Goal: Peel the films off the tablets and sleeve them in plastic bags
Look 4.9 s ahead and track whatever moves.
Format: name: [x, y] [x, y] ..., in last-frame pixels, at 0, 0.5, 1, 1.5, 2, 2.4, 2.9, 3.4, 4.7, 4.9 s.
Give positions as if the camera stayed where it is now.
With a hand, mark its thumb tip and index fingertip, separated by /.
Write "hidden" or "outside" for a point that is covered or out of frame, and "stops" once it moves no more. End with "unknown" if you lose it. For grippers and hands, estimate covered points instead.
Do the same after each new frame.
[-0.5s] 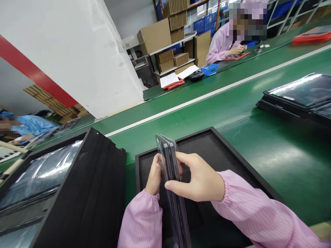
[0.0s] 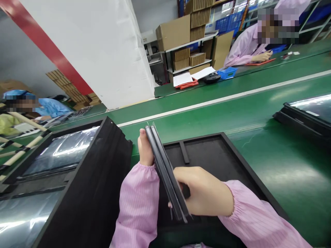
gray tablet in clear plastic sleeve: [164, 174] [167, 158] [173, 153] [175, 153] [171, 165] [169, 173] [167, 177] [172, 183] [163, 169] [165, 173]
gray tablet in clear plastic sleeve: [171, 172] [173, 156] [180, 150] [183, 151] [178, 163] [175, 172] [174, 176] [178, 182] [168, 165] [170, 169]
left hand: [142, 129]/[155, 140] [151, 126]/[159, 135] [158, 123]/[161, 135] [159, 124]/[161, 135] [158, 126]/[165, 136] [155, 128]/[161, 141] [152, 130]/[159, 142] [156, 135]/[165, 146] unknown
right hand: [173, 204]/[180, 195] [175, 189]/[178, 182] [177, 190]/[185, 176] [179, 190]/[186, 178] [176, 202]/[178, 191] [178, 208]/[175, 194] [177, 240]/[185, 200] [168, 212]/[187, 195] [175, 208]/[184, 211] [172, 211]/[181, 211]

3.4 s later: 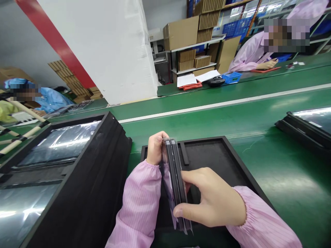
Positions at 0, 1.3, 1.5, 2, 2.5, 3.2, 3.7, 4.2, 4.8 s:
gray tablet in clear plastic sleeve: [173, 184] [163, 169] [164, 172] [162, 174] [161, 175] [159, 176] [160, 178] [163, 188] [165, 191]
gray tablet in clear plastic sleeve: [180, 183] [168, 165] [170, 170] [168, 172] [167, 172] [164, 172] [166, 175] [169, 185] [172, 188]
right hand: [168, 214]/[188, 197] [174, 209]/[182, 213] [169, 212]/[179, 212] [165, 219]/[180, 217] [183, 224]/[193, 210] [172, 230]/[182, 209] [176, 239]/[185, 212] [174, 223]/[188, 220] [172, 209]/[189, 211]

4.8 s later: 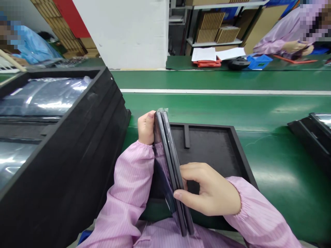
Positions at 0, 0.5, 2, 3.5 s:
gray tablet in clear plastic sleeve: [169, 172] [169, 175] [179, 179] [182, 188]
gray tablet in clear plastic sleeve: [177, 171] [177, 174] [188, 180] [193, 190]
right hand: [174, 191]/[191, 195] [172, 200]/[191, 199] [184, 161]/[178, 125] [188, 162]/[186, 142]

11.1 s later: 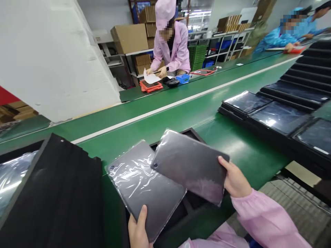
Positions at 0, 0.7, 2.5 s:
gray tablet in clear plastic sleeve: [141, 201] [138, 190] [164, 182]
right hand: [215, 158]/[214, 159] [205, 193]/[195, 180] [172, 175]/[166, 169]

